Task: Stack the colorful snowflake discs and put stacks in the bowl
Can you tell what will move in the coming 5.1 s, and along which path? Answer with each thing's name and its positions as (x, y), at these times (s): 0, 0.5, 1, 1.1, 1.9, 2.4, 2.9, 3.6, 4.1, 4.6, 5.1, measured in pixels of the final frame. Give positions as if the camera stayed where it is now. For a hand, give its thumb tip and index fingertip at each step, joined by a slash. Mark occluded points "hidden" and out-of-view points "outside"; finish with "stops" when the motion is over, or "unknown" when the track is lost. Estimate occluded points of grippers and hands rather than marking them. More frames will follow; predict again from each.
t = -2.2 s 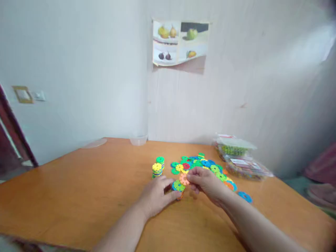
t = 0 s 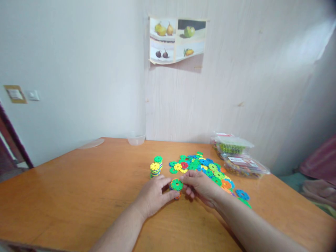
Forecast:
stack of colorful snowflake discs: (176, 190) (176, 190) (176, 190) (176, 190) (176, 190) (176, 189) (176, 189) (170, 193) (161, 192) (151, 185) (151, 186)
blue snowflake disc: hidden (202, 171) (193, 172) (188, 174) (176, 184) (176, 183) (176, 183) (171, 187) (161, 187) (152, 180) (151, 180)
left hand: (180, 194)/(174, 193) (180, 193)/(174, 194) (180, 195)/(174, 193) (180, 194)/(174, 193) (179, 195)/(174, 193) (177, 186)/(176, 181) (165, 177)/(163, 188) (169, 201)/(168, 190) unknown
right hand: (180, 177)/(184, 182) (201, 172)/(204, 169) (195, 168)/(198, 171) (190, 170)/(194, 173) (179, 177)/(182, 181) (188, 191)/(183, 187) (181, 199)/(185, 195) (175, 201)/(180, 199) (165, 201)/(167, 199) (153, 193)/(157, 193) (154, 194)/(157, 193)

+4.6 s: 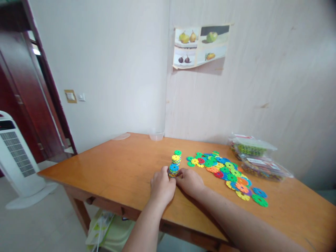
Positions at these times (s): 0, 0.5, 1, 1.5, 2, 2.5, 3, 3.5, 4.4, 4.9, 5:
green snowflake disc: hidden hidden hidden hidden hidden (209, 161) (211, 162) (205, 175) stops
left hand: (170, 179)/(170, 171) (164, 178)/(165, 170) (165, 177)/(166, 169) (171, 173)/(171, 170) (202, 161)/(205, 163) (198, 167)/(202, 167) (195, 164)/(198, 164) stops
right hand: (175, 178)/(177, 179) (175, 179)/(177, 179) (175, 178)/(177, 178) (213, 168)/(211, 170) (220, 164)/(217, 163) (208, 165)/(208, 161) (209, 165)/(210, 164) (207, 170)/(208, 176) (214, 162)/(212, 165) (211, 170)/(211, 173) (210, 173)/(209, 176)

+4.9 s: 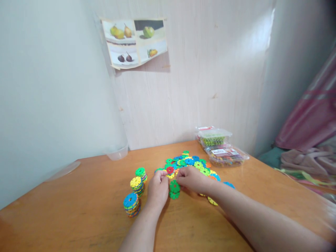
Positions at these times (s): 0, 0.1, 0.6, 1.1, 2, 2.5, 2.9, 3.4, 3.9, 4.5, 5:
green snowflake disc: (175, 186) (174, 190) (173, 190) (176, 194) hidden hidden hidden hidden hidden hidden hidden
orange snowflake disc: hidden hidden hidden (183, 177) (183, 177) (183, 177) (182, 175) (181, 173) (176, 192) stops
orange snowflake disc: hidden hidden hidden hidden hidden hidden hidden (186, 181) (185, 182) (185, 182) (178, 172)
left hand: (165, 177)/(168, 175) (165, 178)/(168, 175) (177, 191)/(176, 188) (177, 199)/(177, 193) (170, 191)/(172, 187) (171, 192)/(174, 191) (169, 188)/(174, 189) stops
right hand: (181, 181)/(181, 185) (180, 186)/(180, 189) (181, 177)/(184, 172) (184, 169)/(184, 172) (189, 172)/(187, 172) (185, 178)/(185, 177) (185, 173)/(187, 176) (186, 169)/(185, 172) (177, 190)/(178, 190) (186, 185)/(184, 179) (185, 172)/(187, 176)

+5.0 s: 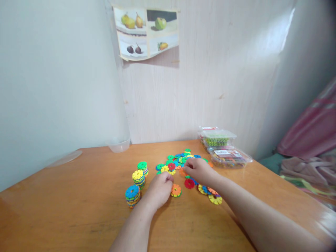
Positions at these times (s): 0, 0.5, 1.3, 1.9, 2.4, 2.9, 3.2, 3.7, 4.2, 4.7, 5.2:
orange snowflake disc: (180, 169) (176, 188) (176, 189) hidden hidden hidden hidden hidden hidden hidden hidden
red snowflake disc: (190, 183) (188, 183) (185, 182) (176, 189) (176, 188) (176, 188) (176, 188) (176, 188) hidden hidden hidden
blue snowflake disc: (195, 181) (195, 181) (195, 181) (195, 181) (195, 181) (195, 181) (194, 178) (184, 178) (176, 187) stops
right hand: (186, 169)/(188, 173) (182, 184)/(181, 186) (187, 178)/(190, 179) (183, 186)/(182, 187) (181, 187)/(180, 189) (198, 172)/(199, 171) (196, 184)/(199, 175) (189, 177)/(191, 179) (182, 188)/(181, 187) (198, 165)/(199, 166) (197, 175)/(198, 170)

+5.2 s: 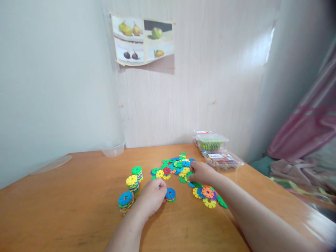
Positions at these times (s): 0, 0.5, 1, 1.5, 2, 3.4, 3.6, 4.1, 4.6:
green snowflake disc: (190, 176) (174, 189) (170, 192) (170, 192) (170, 192) hidden hidden hidden hidden
green snowflake disc: (198, 182) (198, 182) (198, 182) (198, 182) (195, 185) (171, 192) stops
left hand: (163, 191)/(166, 193) (163, 190)/(167, 193) (163, 192)/(166, 192) (163, 191)/(166, 193) (166, 194)/(167, 191) (168, 201)/(166, 200) stops
right hand: (192, 179)/(193, 174) (176, 185)/(179, 185) (192, 177)/(195, 176) (200, 185)/(200, 180) (194, 190)/(198, 181) (174, 190)/(174, 189) (172, 191)/(173, 190) (194, 170)/(194, 169) (183, 173)/(188, 168)

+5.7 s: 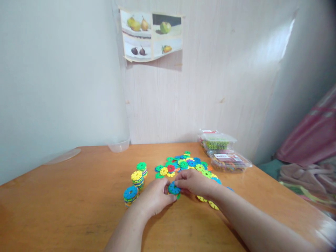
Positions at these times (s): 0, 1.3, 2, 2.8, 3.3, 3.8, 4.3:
green snowflake disc: hidden (183, 170) (174, 187) hidden hidden hidden hidden
light blue snowflake disc: hidden (179, 176) (178, 176) (174, 186) stops
right hand: (176, 185)/(177, 188) (185, 168)/(187, 173) (180, 178)/(179, 174) (175, 182)/(180, 184) (192, 171)/(194, 169) (192, 171)/(193, 168) (194, 164)/(196, 167)

